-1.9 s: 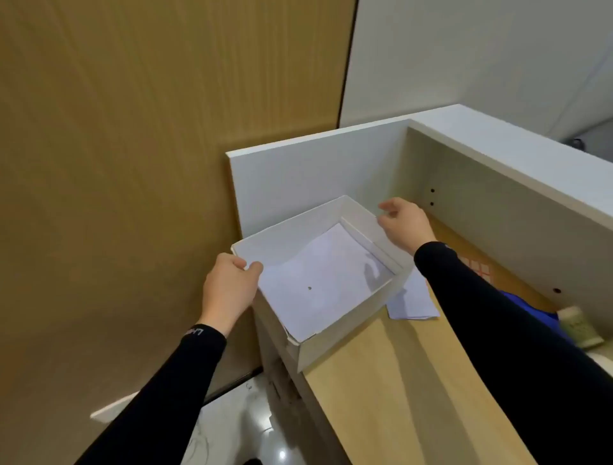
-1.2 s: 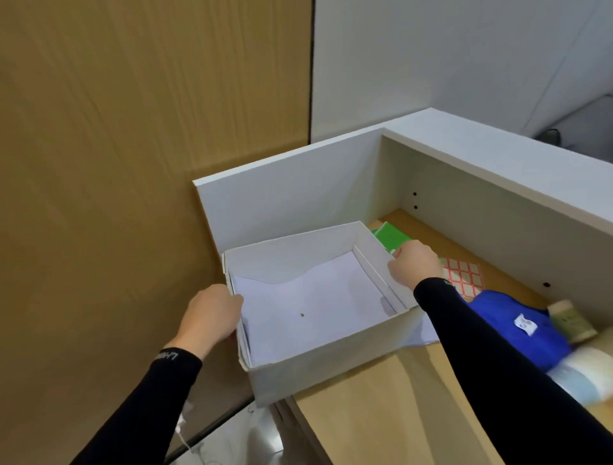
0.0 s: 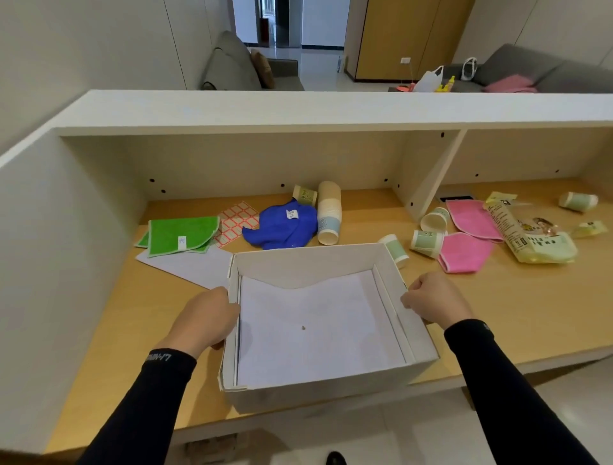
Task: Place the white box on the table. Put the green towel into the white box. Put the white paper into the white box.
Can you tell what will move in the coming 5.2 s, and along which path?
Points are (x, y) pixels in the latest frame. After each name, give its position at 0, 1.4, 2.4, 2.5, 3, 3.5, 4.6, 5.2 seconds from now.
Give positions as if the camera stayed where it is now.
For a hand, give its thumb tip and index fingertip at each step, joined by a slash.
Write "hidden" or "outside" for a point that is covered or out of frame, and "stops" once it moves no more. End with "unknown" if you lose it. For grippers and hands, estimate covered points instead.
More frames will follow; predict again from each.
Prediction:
white cardboard box: (321, 326) (319, 312) stops
green towel: (180, 235) (178, 227) (219, 190) (231, 177) (290, 297) (307, 323) stops
folded white paper: (192, 266) (192, 266) (192, 266) (192, 266) (192, 266) (192, 266) (216, 269) (189, 196)
left hand: (229, 305)/(227, 315) (169, 244)/(152, 243) (197, 199)/(192, 207) (210, 195)/(202, 207) (275, 272)/(265, 269) (198, 238)/(202, 239) (173, 257)/(139, 239) (134, 188)/(134, 190)
right hand: (410, 300)/(409, 302) (235, 224)/(228, 223) (243, 201)/(255, 191) (246, 193)/(270, 175) (328, 274)/(317, 269) (293, 218)/(290, 214) (236, 234)/(236, 234) (249, 223)/(266, 214)

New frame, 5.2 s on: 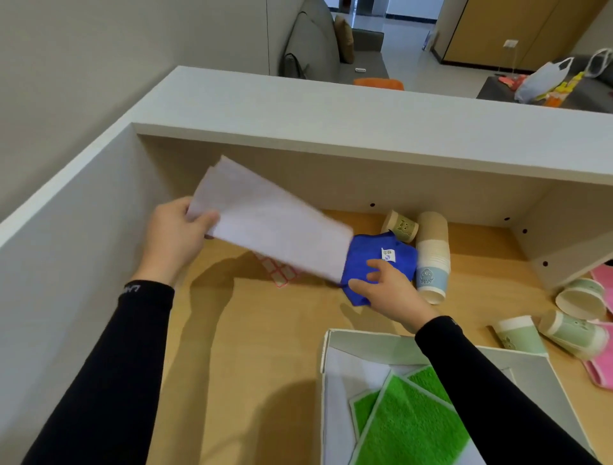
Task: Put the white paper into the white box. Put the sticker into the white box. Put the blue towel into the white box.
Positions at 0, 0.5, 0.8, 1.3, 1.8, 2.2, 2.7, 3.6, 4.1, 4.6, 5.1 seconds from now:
folded white paper: (273, 221) (363, 263) (424, 371) (506, 408) stops
red and white sticker sheet: (280, 268) (280, 268) (280, 268) (280, 268) (280, 268) (301, 249) (297, 255) (373, 281) (414, 404) (438, 413) (438, 413)
blue towel: (378, 261) (378, 261) (378, 261) (378, 261) (378, 261) (378, 261) (378, 261) (378, 261) (378, 261) (382, 277) (366, 278)
left hand: (215, 212)/(215, 216) (292, 278)/(294, 272) (372, 394)/(377, 378) (430, 354)/(411, 329) (305, 303)/(296, 292) (267, 267)/(252, 266) (270, 259)/(268, 257) (340, 266)/(336, 230) (409, 399)/(406, 379) (356, 278)/(351, 273) (380, 279)/(356, 258)
right hand: (347, 278)/(364, 261) (469, 288)/(463, 273) (548, 415)/(546, 409) (537, 348)/(525, 309) (423, 292)/(414, 278) (351, 242)/(343, 236) (322, 240)/(334, 241) (433, 263)/(436, 261) (500, 413)/(510, 415) (427, 269)/(428, 254) (381, 271)/(397, 258)

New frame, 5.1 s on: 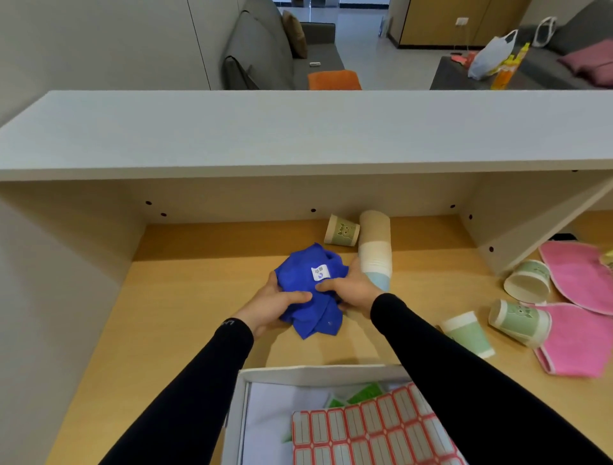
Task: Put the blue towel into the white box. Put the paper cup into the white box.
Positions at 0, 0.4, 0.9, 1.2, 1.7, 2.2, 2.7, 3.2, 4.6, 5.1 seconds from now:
blue towel: (312, 290) (307, 285) (322, 322) (310, 443) (320, 428) stops
green and white paper cup: (342, 231) (342, 231) (342, 231) (342, 231) (342, 231) (342, 231) (334, 230) (326, 242) (292, 411) (292, 411)
left hand: (311, 297)/(290, 274) (305, 274)/(298, 260) (328, 356)/(323, 321) outside/(313, 455) (327, 395)/(330, 399) (321, 266)/(324, 261) (333, 242)/(339, 240) (310, 237)/(315, 220) (360, 295)/(345, 291) (351, 287)/(338, 271)
right hand: (314, 286)/(336, 267) (308, 273)/(307, 266) (339, 350)/(330, 340) outside (369, 388)/(380, 393) (381, 260)/(363, 253) (352, 230)/(341, 225) (347, 235)/(344, 228) (404, 270)/(391, 264) (375, 230)/(395, 210)

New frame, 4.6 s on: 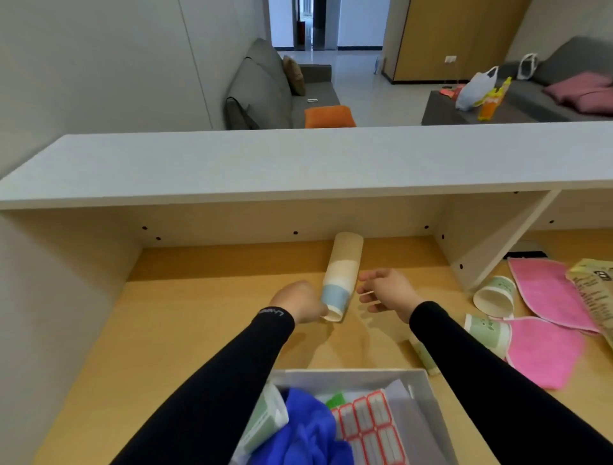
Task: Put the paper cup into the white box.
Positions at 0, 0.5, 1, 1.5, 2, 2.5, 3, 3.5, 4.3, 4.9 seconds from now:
white cardboard box: (340, 427) (340, 427) (340, 427) (340, 427) (319, 428) (386, 459) (520, 457) stops
stack of paper cups: (342, 274) (343, 272) (341, 274) (328, 403) outside stops
green and white paper cup: (424, 354) (424, 354) (424, 354) (424, 354) (424, 354) (424, 354) (424, 354) (424, 354) (444, 347) (555, 396)
left hand: (326, 307)/(314, 304) (325, 302)/(315, 288) (313, 299)/(304, 271) outside/(298, 421) (197, 463)/(192, 452) outside outside (491, 376)/(459, 351) (437, 330)/(441, 338) (588, 377)/(603, 400)
right hand: (368, 284)/(358, 279) (347, 249)/(367, 231) (357, 245)/(371, 245) (383, 428)/(386, 385) outside/(435, 443) outside outside outside (485, 337)/(475, 335) outside/(607, 384)

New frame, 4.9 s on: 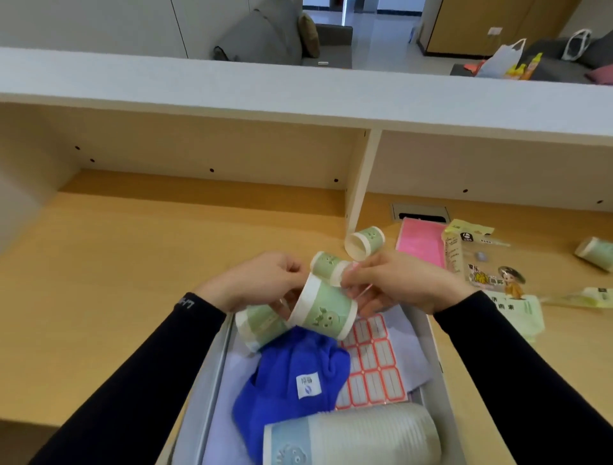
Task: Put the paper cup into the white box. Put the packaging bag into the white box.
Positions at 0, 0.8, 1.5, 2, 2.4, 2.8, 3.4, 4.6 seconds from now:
green and white paper cup: (324, 307) (352, 383) stops
green and white paper cup: (330, 268) (328, 269) (354, 303) (352, 328) stops
green and white paper cup: (365, 243) (365, 243) (365, 243) (365, 243) (367, 242) (363, 245) (340, 280) (279, 310)
yellow-green packaging bag: (490, 280) (490, 280) (490, 280) (490, 280) (490, 280) (490, 280) (490, 280) (477, 284)
left hand: (315, 279)/(311, 294) (326, 249)/(324, 255) (339, 262)/(339, 269) (344, 248)/(346, 253) (351, 238)/(355, 237) (361, 235)/(366, 233) (327, 254)/(340, 254) (488, 301)/(481, 292)
right hand: (341, 281)/(343, 292) (341, 255)/(344, 256) (362, 274)/(359, 286) (400, 253)/(391, 251) (393, 238)/(387, 226) (379, 228)/(369, 227) (366, 258)/(362, 261) (522, 295)/(551, 290)

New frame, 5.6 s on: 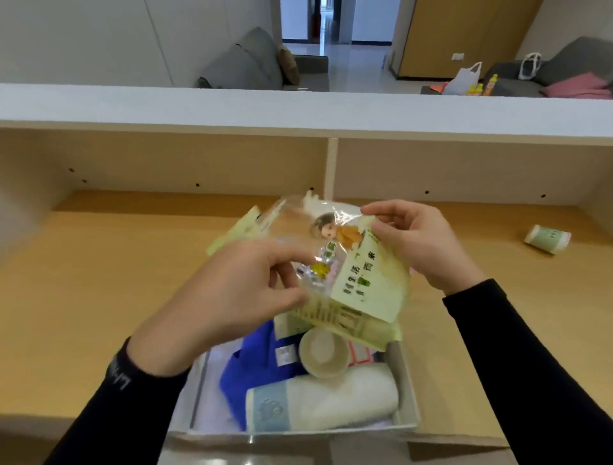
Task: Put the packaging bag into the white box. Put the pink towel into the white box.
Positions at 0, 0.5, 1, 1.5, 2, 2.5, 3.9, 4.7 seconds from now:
yellow-green packaging bag: (330, 268) (287, 387) (283, 349) (286, 357) (289, 363) stops
pink towel: (348, 265) (348, 265) (348, 265) (348, 265) (348, 265) (348, 265) (365, 307) (356, 323)
left hand: (310, 291)/(329, 260) (240, 392)/(260, 324) (237, 315)/(255, 294) (228, 398)/(245, 312) (260, 270)/(270, 262) (357, 233)/(360, 235) (364, 319)/(369, 283) (391, 243)/(393, 246)
right hand: (370, 222)/(360, 212) (270, 298)/(267, 290) (319, 330)/(320, 313) (296, 364)/(317, 308) (358, 295)/(353, 296) (412, 258)/(407, 251) (376, 299)/(368, 285) (433, 249)/(419, 237)

